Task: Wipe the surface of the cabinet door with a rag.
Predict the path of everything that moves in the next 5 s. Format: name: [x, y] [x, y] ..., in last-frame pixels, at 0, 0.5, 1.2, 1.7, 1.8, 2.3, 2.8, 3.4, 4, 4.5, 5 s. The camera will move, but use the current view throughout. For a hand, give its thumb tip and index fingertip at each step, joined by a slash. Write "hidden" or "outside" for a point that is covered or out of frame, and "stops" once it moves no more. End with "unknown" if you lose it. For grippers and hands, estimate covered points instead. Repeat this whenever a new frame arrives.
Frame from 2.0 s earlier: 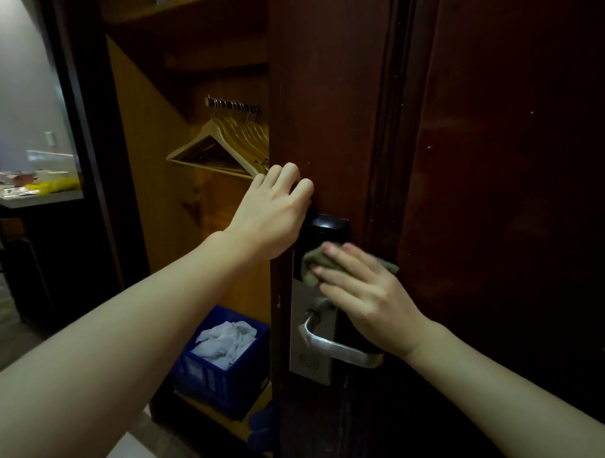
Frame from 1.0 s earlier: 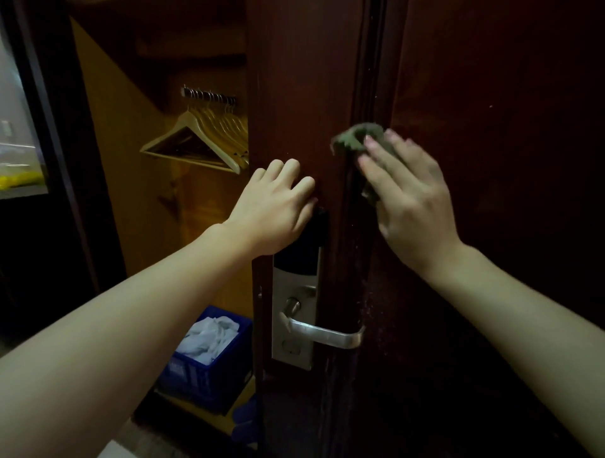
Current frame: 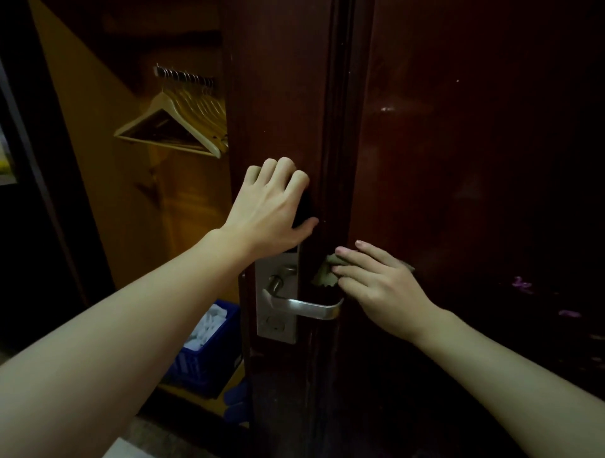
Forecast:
olive green rag: [346, 270] [357, 289] [386, 257] [450, 242] [475, 207] [515, 220] [542, 226] [590, 228] outside outside outside
left hand: [316, 217]/[298, 181] [319, 222]/[314, 193] [345, 234]/[352, 201] [410, 238]/[417, 201] [418, 235]/[424, 200] [463, 233]/[472, 203] [488, 236]/[499, 205] [539, 239]/[555, 208] outside outside outside
right hand: [348, 274]/[343, 279] [359, 304]/[351, 304] [402, 276]/[386, 263] [457, 266]/[444, 248] [477, 233]/[472, 213] [523, 245]/[510, 227] [542, 255]/[530, 233] [580, 254]/[581, 225] outside outside outside

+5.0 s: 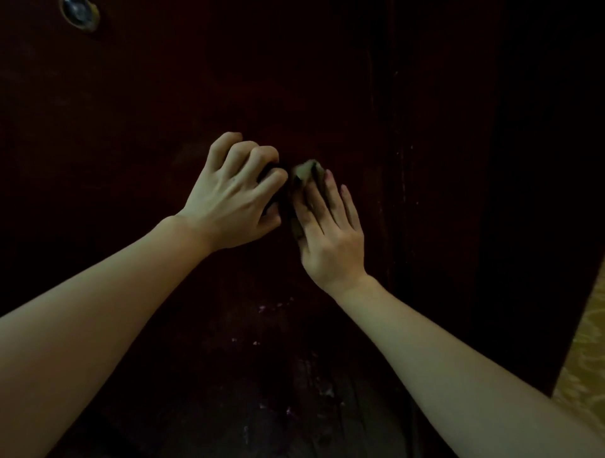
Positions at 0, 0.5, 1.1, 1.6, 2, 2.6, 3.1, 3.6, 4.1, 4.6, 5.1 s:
olive green rag: [309, 184] [341, 150] [374, 113] [392, 134] [399, 216] [385, 225] [367, 234] [352, 232] [339, 262] [311, 271] [284, 300]
left hand: [278, 194]/[272, 167] [326, 175]/[315, 147] [331, 171]/[327, 135] [342, 184]/[333, 152] [347, 183]/[332, 156] [339, 206]/[332, 175] [332, 217]/[333, 176] [330, 249]/[324, 222] [318, 298]/[293, 258] [306, 321]/[260, 287] [305, 332]/[258, 292]
right hand: [303, 214]/[301, 185] [333, 183]/[336, 151] [359, 144]/[371, 108] [393, 160]/[385, 132] [398, 235]/[388, 221] [386, 244]/[374, 226] [367, 254]/[356, 237] [358, 254]/[349, 234] [348, 279]/[335, 263] [324, 291]/[307, 273] [297, 319]/[284, 308]

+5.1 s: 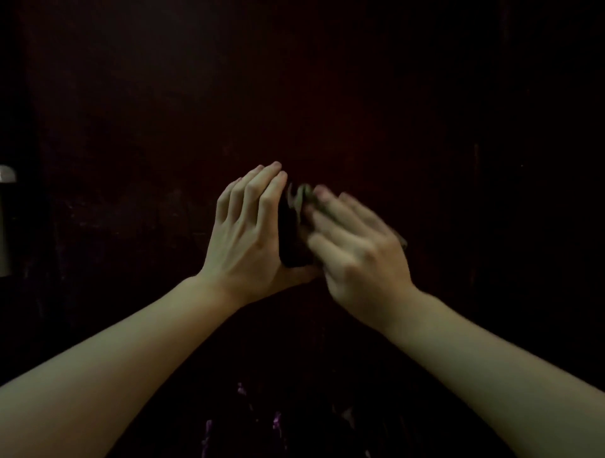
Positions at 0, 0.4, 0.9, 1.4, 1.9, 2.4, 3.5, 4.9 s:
olive green rag: [312, 206] [309, 166] [272, 195] [249, 179] [213, 171] [181, 174] [68, 232] [48, 286]
left hand: [330, 261]/[282, 177] [297, 293]/[243, 186] [284, 330]/[240, 220] [249, 306]/[201, 221] [178, 303]/[139, 220] [164, 307]/[138, 225] [67, 311]/[38, 253] [26, 314]/outside
right hand: [322, 235]/[310, 227] [318, 206]/[301, 184] [285, 232]/[267, 209] [254, 217]/[233, 179] [218, 208]/[199, 171] [192, 214]/[171, 175] [78, 274]/[73, 242] [63, 319]/[56, 291]

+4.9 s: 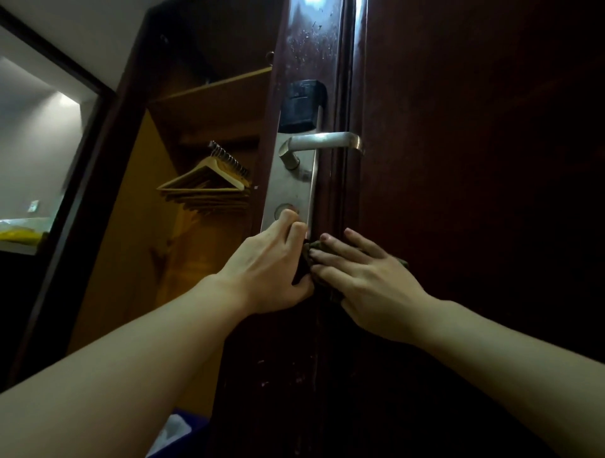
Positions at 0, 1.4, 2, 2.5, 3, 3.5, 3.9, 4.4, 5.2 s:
olive green rag: [329, 260] [329, 287] [302, 336] [281, 333] [278, 371] [278, 396] [288, 334] [282, 385] outside
left hand: [315, 280]/[304, 237] [283, 398]/[295, 266] [262, 427]/[248, 326] [237, 436]/[235, 333] [225, 437]/[247, 324] [229, 457]/[246, 331] outside/[246, 356] [210, 455]/[242, 371] outside/[235, 434]
right hand: [344, 294]/[323, 270] [342, 322]/[319, 300] [319, 375]/[298, 354] [300, 371]/[280, 347] [293, 415]/[274, 391] [293, 445]/[274, 414] [304, 373]/[285, 345] [289, 432]/[274, 395] outside

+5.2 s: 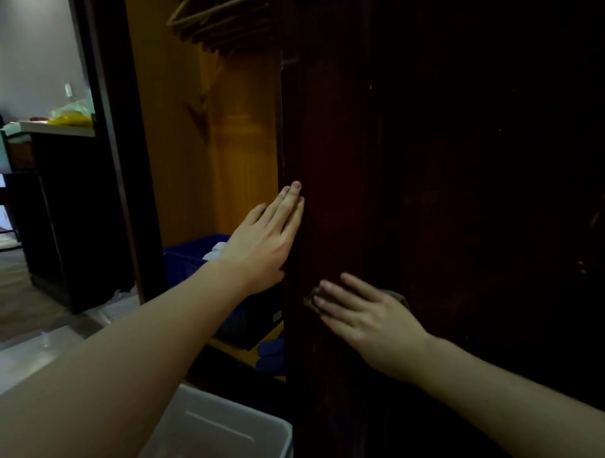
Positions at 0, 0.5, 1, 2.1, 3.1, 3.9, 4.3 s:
olive green rag: [336, 300] [336, 271] [334, 255] [330, 298] [329, 362] [380, 278] [408, 194]
left hand: [290, 270]/[301, 194] [289, 287]/[302, 216] [277, 298]/[298, 240] [276, 343]/[297, 292] [280, 345]/[298, 294] [333, 302]/[331, 272] [370, 241]/[362, 194]
right hand: [347, 328]/[333, 308] [346, 301]/[330, 280] [343, 287]/[330, 263] [332, 328]/[321, 299] [341, 389]/[326, 365] [397, 313]/[382, 286] [424, 230]/[409, 198]

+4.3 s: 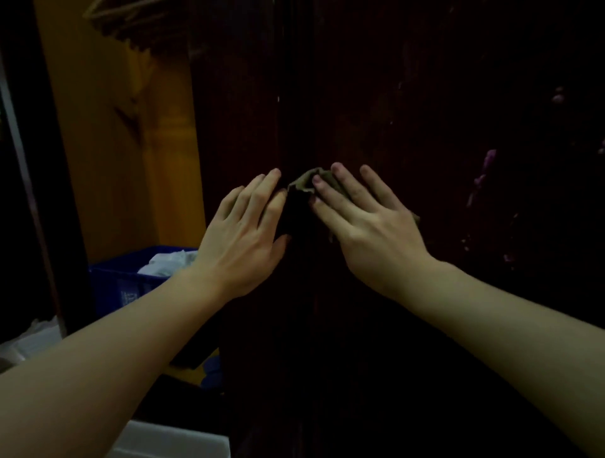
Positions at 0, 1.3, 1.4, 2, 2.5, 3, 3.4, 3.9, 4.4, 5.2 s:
olive green rag: [320, 187] [389, 115] [408, 35] outside outside outside outside outside outside outside
left hand: [288, 234]/[279, 189] [362, 106]/[348, 59] [364, 99]/[347, 60] [435, 58]/outside [482, 29]/outside [548, 9]/outside [550, 20]/outside [518, 9]/outside [580, 24]/outside outside
right hand: [336, 220]/[322, 191] [400, 161]/[386, 124] [410, 92]/[400, 54] [468, 24]/outside [511, 21]/outside outside outside outside outside outside

